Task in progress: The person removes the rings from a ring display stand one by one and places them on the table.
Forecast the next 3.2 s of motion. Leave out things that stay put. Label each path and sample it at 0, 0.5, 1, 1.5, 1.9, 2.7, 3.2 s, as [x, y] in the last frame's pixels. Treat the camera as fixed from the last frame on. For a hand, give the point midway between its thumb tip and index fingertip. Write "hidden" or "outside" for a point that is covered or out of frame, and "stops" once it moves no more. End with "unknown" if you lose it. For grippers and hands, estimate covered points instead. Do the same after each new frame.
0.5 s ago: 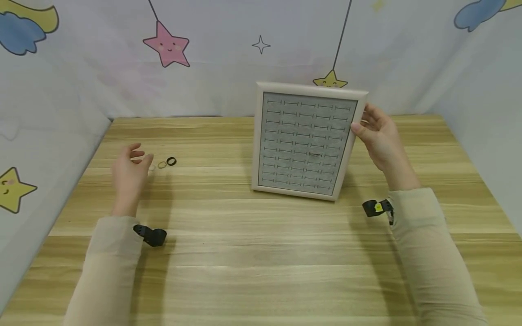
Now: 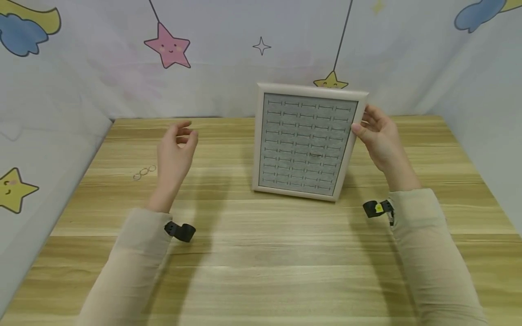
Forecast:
thin silver ring: [316, 155] [316, 155] [316, 155] [316, 156] [316, 156] [316, 158] [286, 138]
left hand: [191, 127] [260, 135] [300, 155] [311, 158] [312, 159] [310, 160] [281, 140]

